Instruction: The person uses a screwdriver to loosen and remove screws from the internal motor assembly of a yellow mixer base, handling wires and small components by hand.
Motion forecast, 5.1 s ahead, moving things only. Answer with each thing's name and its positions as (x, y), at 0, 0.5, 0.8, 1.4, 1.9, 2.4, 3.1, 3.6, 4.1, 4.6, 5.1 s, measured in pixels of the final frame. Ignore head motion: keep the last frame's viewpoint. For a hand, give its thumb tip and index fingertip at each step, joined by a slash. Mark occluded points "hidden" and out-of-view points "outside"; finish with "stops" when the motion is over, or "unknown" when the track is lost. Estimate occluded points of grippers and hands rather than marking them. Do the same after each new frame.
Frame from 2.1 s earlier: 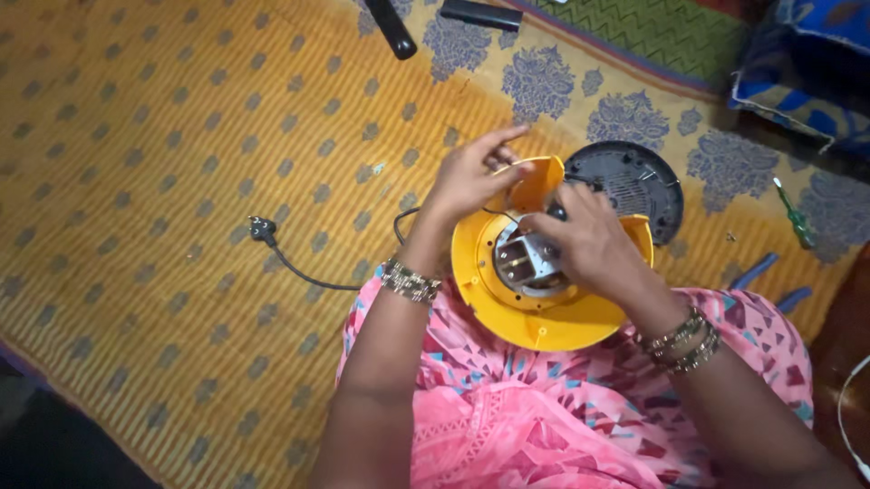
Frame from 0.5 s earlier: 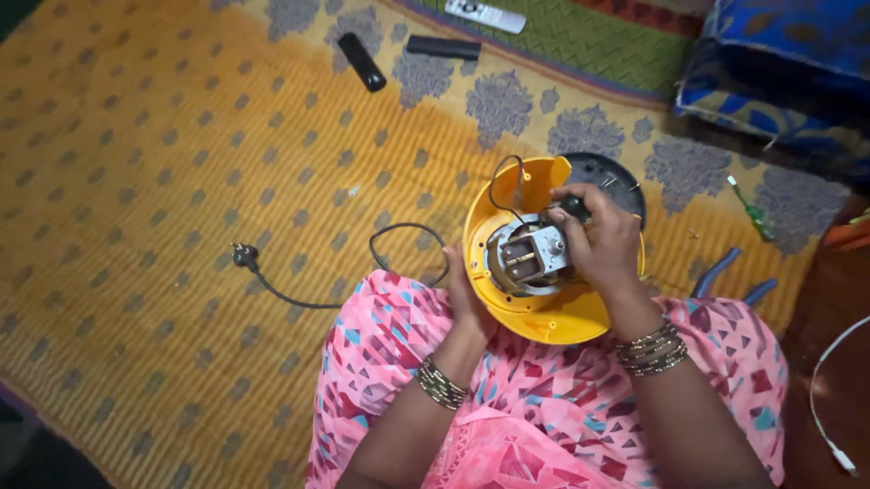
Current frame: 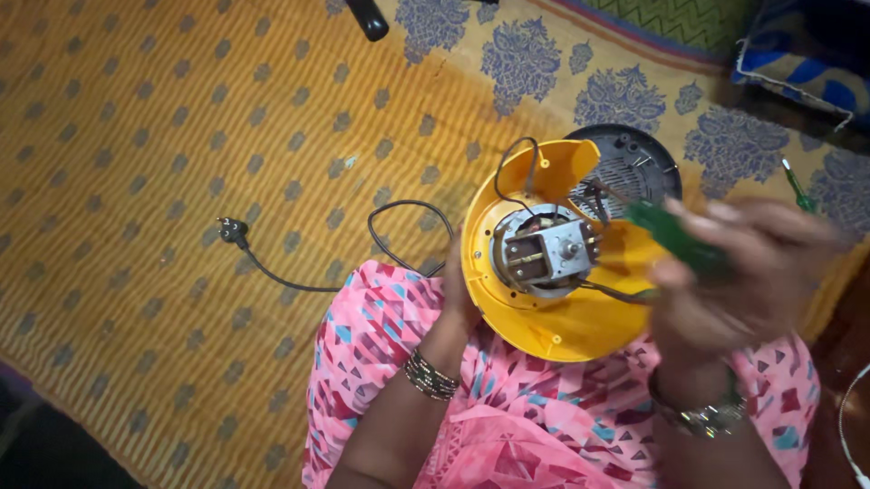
yellow mixer base with motor: (555, 253) (559, 250) (544, 247) (538, 242) stops
large green-handled screwdriver: (655, 225) (549, 235) (526, 229) (501, 231) (499, 235) (486, 251) (477, 249) (482, 247) (479, 250) (486, 244) (493, 244)
left hand: (459, 227)/(492, 218) (454, 210)/(486, 185) (442, 220)/(459, 166) (442, 212)/(454, 162) (442, 211)/(457, 165) stops
right hand: (651, 252)/(697, 225) (562, 267)/(596, 218) (525, 246)/(553, 204) (483, 251)/(516, 207) (479, 256)/(517, 214) (465, 276)/(484, 238) (504, 255)/(487, 241) (504, 248)/(495, 237) (506, 258)/(487, 240) (496, 248)/(505, 240) (501, 247)/(515, 237)

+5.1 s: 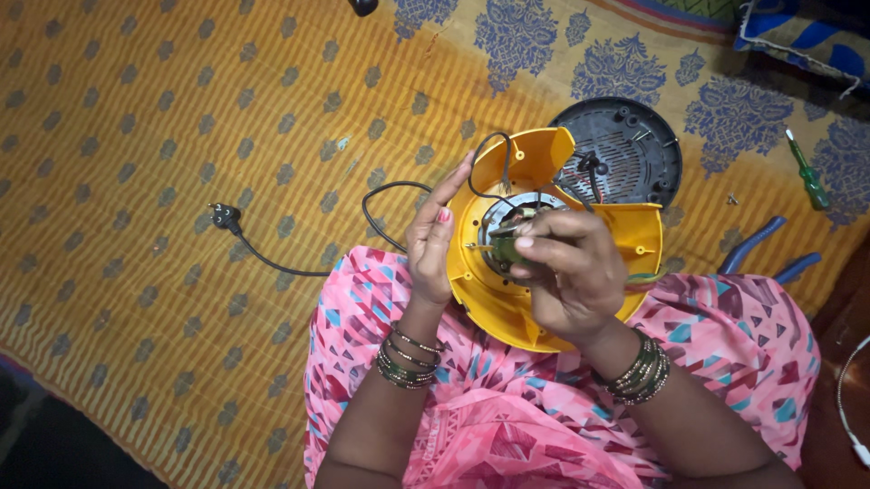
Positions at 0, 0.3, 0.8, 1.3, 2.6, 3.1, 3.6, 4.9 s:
large green-handled screwdriver: (504, 249) (499, 249) (499, 249) (496, 252) (500, 251) (508, 252) (623, 247) (754, 134)
right hand: (512, 251)/(529, 242) (507, 254)/(515, 246) (511, 256)/(517, 248) (506, 258)/(511, 251) (502, 259)/(520, 249) (512, 259)/(533, 251) (686, 260)/(749, 254) (781, 120)/(821, 108)

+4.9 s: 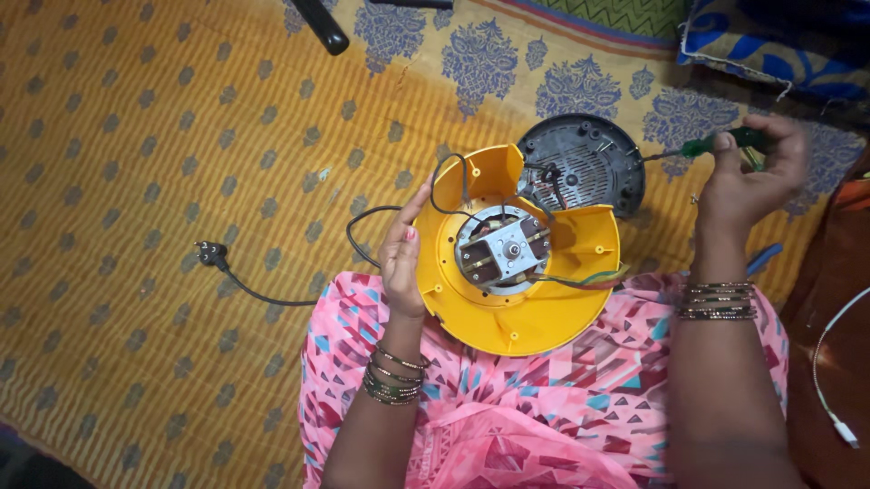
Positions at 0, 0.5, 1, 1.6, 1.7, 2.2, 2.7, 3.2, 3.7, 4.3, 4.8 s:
large green-handled screwdriver: (699, 147) (700, 147) (693, 149) (724, 138) (739, 134) (677, 210) (676, 238) (658, 247) (651, 241) (643, 243) (631, 252)
right hand: (720, 133)/(751, 121) (721, 142)/(744, 123) (707, 136)/(730, 126) (738, 136)/(771, 119) (750, 148)/(786, 131) (750, 215)/(757, 189) (747, 246)/(767, 206) (723, 254)/(743, 224) (712, 245)/(730, 224) (700, 237)/(714, 224) (662, 275)/(696, 230)

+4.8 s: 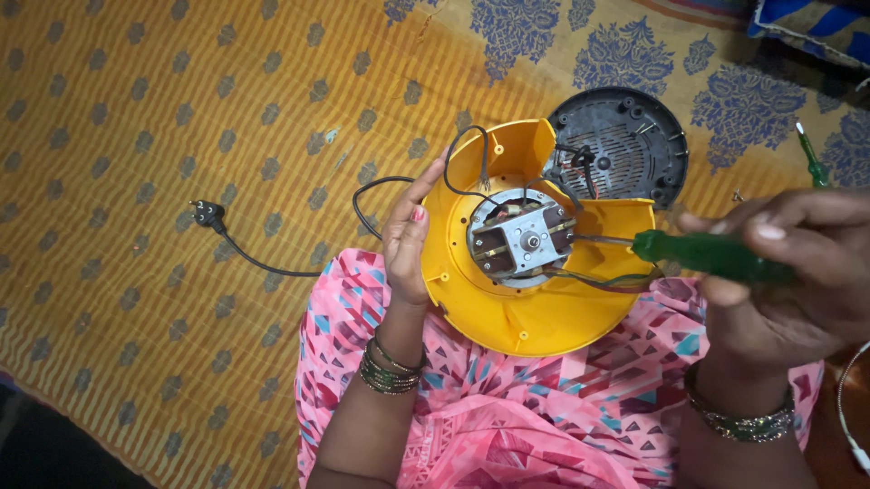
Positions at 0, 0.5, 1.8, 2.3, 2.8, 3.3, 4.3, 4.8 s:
large green-handled screwdriver: (676, 250) (665, 247) (669, 248) (655, 254) (650, 261) (639, 259) (650, 254) (647, 257)
right hand: (711, 281)/(760, 231) (714, 245)/(734, 233) (690, 271)/(753, 228) (668, 273)/(730, 236) (642, 299)/(721, 260) (639, 278)/(698, 259) (678, 247)/(686, 242) (655, 265)/(686, 253)

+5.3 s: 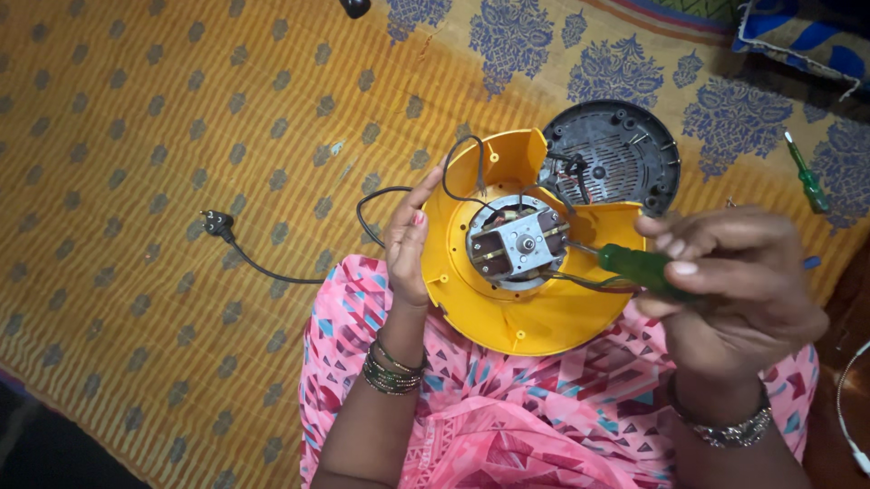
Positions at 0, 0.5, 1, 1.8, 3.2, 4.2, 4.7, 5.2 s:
large green-handled screwdriver: (628, 264) (630, 267) (640, 249) (632, 259) (624, 273) (635, 268) (649, 261) (649, 257)
right hand: (638, 279)/(671, 272) (686, 306)/(671, 270) (693, 241)/(702, 248) (661, 271)/(681, 266) (625, 307)/(653, 297) (656, 287)/(695, 280) (657, 300)/(718, 275) (684, 266)/(721, 258)

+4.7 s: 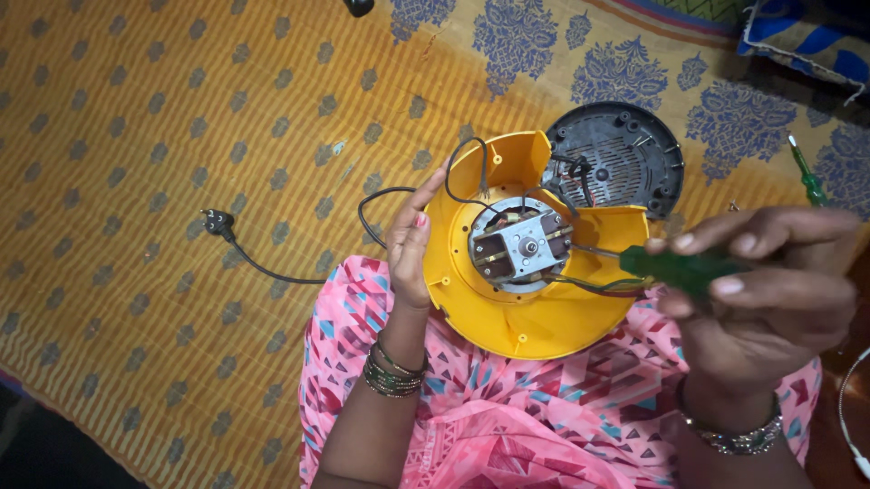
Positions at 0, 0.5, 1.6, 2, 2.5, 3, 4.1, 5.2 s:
large green-handled screwdriver: (652, 262) (651, 258) (661, 252) (660, 249) (659, 253) (656, 254) (648, 262) (670, 258)
right hand: (660, 302)/(722, 276) (687, 267)/(724, 259) (719, 253)/(757, 250) (713, 253)/(752, 261) (702, 265)/(748, 264) (696, 264)/(739, 259) (701, 281)/(729, 264) (736, 260)/(770, 268)

